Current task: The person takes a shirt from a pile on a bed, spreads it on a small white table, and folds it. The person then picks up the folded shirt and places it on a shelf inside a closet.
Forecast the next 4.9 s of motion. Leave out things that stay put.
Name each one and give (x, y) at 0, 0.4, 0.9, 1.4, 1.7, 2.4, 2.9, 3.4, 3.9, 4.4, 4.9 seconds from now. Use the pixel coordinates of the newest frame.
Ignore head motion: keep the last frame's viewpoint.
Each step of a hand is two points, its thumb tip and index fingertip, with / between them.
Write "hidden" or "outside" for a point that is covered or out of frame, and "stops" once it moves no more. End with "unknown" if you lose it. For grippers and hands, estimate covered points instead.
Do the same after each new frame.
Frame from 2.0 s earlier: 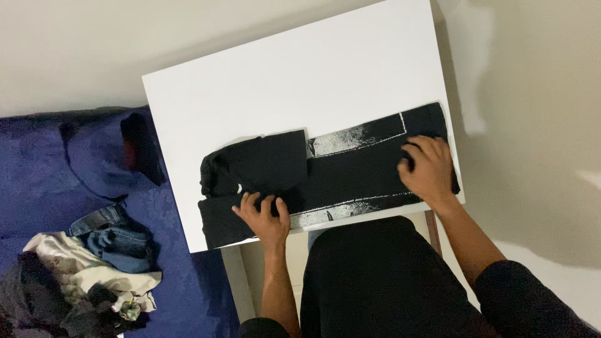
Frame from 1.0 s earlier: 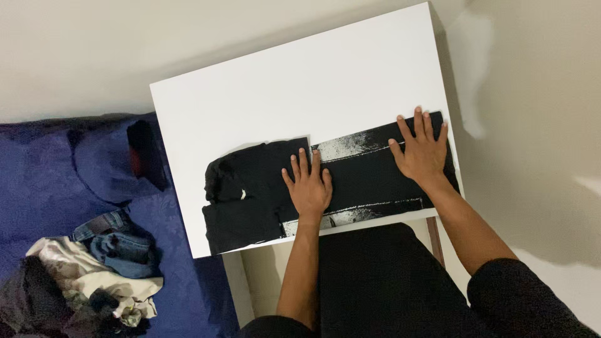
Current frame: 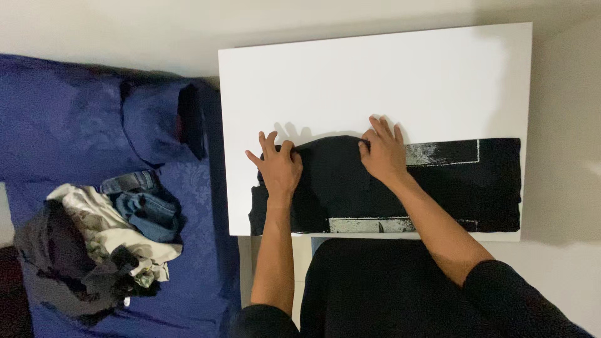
left hand: (292, 156)/(291, 149) (274, 193)/(272, 181) (248, 208)/(251, 197) (256, 161)/(251, 166) (253, 155)/(251, 158) (253, 164)/(244, 163) (273, 235)/(264, 233) (268, 245)/(266, 246) (260, 223)/(253, 209) (261, 166)/(256, 170) (261, 167)/(257, 175)
right hand: (361, 145)/(367, 141) (342, 204)/(344, 199) (290, 264)/(282, 252) (309, 187)/(307, 167) (308, 188)/(311, 160) (308, 198)/(313, 164) (328, 227)/(306, 218) (328, 249)/(311, 240) (320, 202)/(331, 207) (323, 167)/(330, 174) (320, 167)/(329, 166)

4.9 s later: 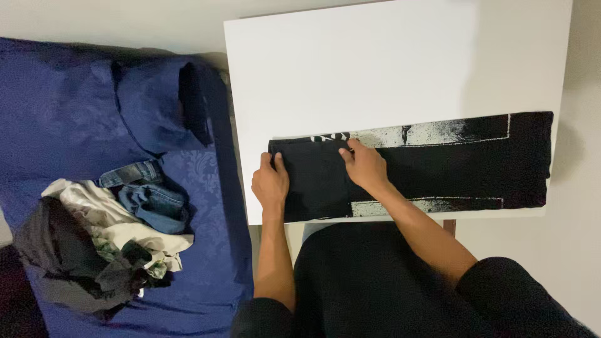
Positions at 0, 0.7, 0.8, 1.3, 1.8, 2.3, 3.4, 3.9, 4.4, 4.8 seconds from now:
black T-shirt with white print: (409, 169) (408, 172) (408, 171) (411, 170) (411, 170) (411, 170) (409, 173) (399, 181) (372, 180) (364, 177)
left hand: (279, 155)/(273, 163) (277, 158)/(265, 145) (277, 158)/(263, 146) (319, 169)/(305, 152) (324, 174)/(299, 149) (323, 173)/(298, 149) (447, 169)/(439, 143) (453, 161)/(440, 138) (382, 164)/(379, 153) (369, 171)/(359, 151)
right hand: (340, 152)/(349, 151) (345, 176)/(346, 157) (346, 177)/(346, 162) (325, 176)/(320, 152) (345, 182)/(345, 147) (412, 170)/(414, 145) (530, 169)/(529, 164) (476, 178)/(485, 150) (398, 222)/(393, 188) (382, 224)/(375, 203)

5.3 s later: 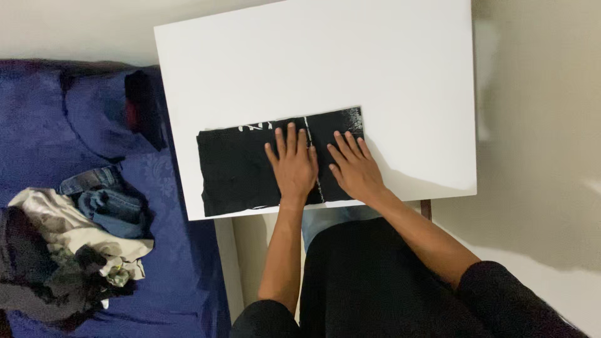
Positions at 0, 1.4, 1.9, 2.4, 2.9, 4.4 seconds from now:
black T-shirt with white print: (284, 162) (320, 158) (344, 158) (321, 157) stops
left hand: (308, 146)/(299, 130) (326, 167)/(307, 148) (372, 167)/(360, 150) (301, 171)/(305, 162) (295, 177)/(282, 168) (327, 133)/(322, 113)
right hand: (331, 166)/(331, 145) (395, 148)/(407, 145) (388, 147)/(399, 142) (297, 174)/(301, 163) (317, 169)/(315, 145) (324, 195)/(315, 167)

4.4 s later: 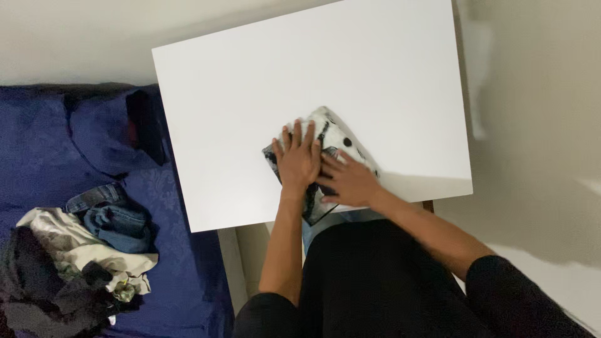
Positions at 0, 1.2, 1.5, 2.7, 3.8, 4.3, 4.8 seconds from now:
black T-shirt with white print: (319, 164) (323, 165) (325, 166) (327, 173) (311, 150) (310, 149) (314, 152)
left hand: (320, 143)/(315, 124) (317, 156)/(304, 137) (310, 153)/(297, 135) (287, 164)/(278, 153) (301, 207)/(291, 192) (306, 171)/(296, 156) (321, 171)/(307, 152)
right hand: (321, 203)/(311, 176) (319, 159)/(311, 134) (328, 151)/(329, 127) (351, 147)/(349, 126) (360, 187)/(341, 162) (323, 168)/(323, 142) (323, 171)/(317, 146)

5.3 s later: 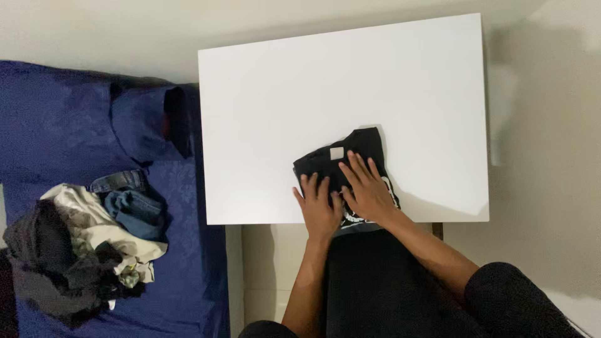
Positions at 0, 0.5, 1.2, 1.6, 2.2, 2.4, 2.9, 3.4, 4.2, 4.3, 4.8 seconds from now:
left hand: (337, 192)/(327, 176) (308, 175)/(302, 165) (308, 184)/(300, 169) (305, 179)/(296, 160) (299, 167)/(297, 142) (297, 163)/(295, 152) (297, 159)/(294, 149) (294, 157)/(288, 148) (306, 154)/(303, 148) (305, 155)/(302, 149) (302, 154)/(299, 151)
right hand: (343, 188)/(343, 162) (315, 175)/(307, 159) (320, 180)/(321, 175) (311, 170)/(313, 165) (306, 160)/(296, 150) (310, 154)/(303, 142) (311, 154)/(312, 144) (304, 149)/(304, 146) (355, 140)/(355, 136) (357, 142)/(356, 139) (357, 136)/(358, 132)

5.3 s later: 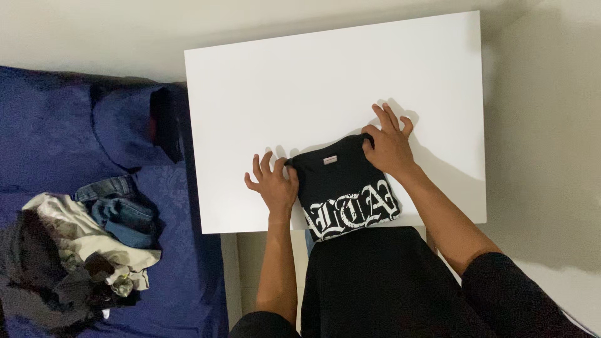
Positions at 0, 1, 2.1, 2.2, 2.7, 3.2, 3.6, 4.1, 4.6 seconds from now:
left hand: (289, 168)/(284, 160) (292, 168)/(285, 157) (334, 184)/(320, 164) (336, 185)/(321, 165) (337, 184)/(322, 165) (343, 210)/(330, 191) (344, 215)/(336, 198) (343, 214)/(333, 197) (348, 212)/(333, 194)
right hand: (367, 144)/(365, 138) (367, 142)/(369, 131) (340, 185)/(342, 158) (338, 186)/(341, 160) (339, 185)/(341, 160) (347, 217)/(346, 192) (349, 224)/(343, 200) (348, 223)/(343, 201) (353, 214)/(345, 192)

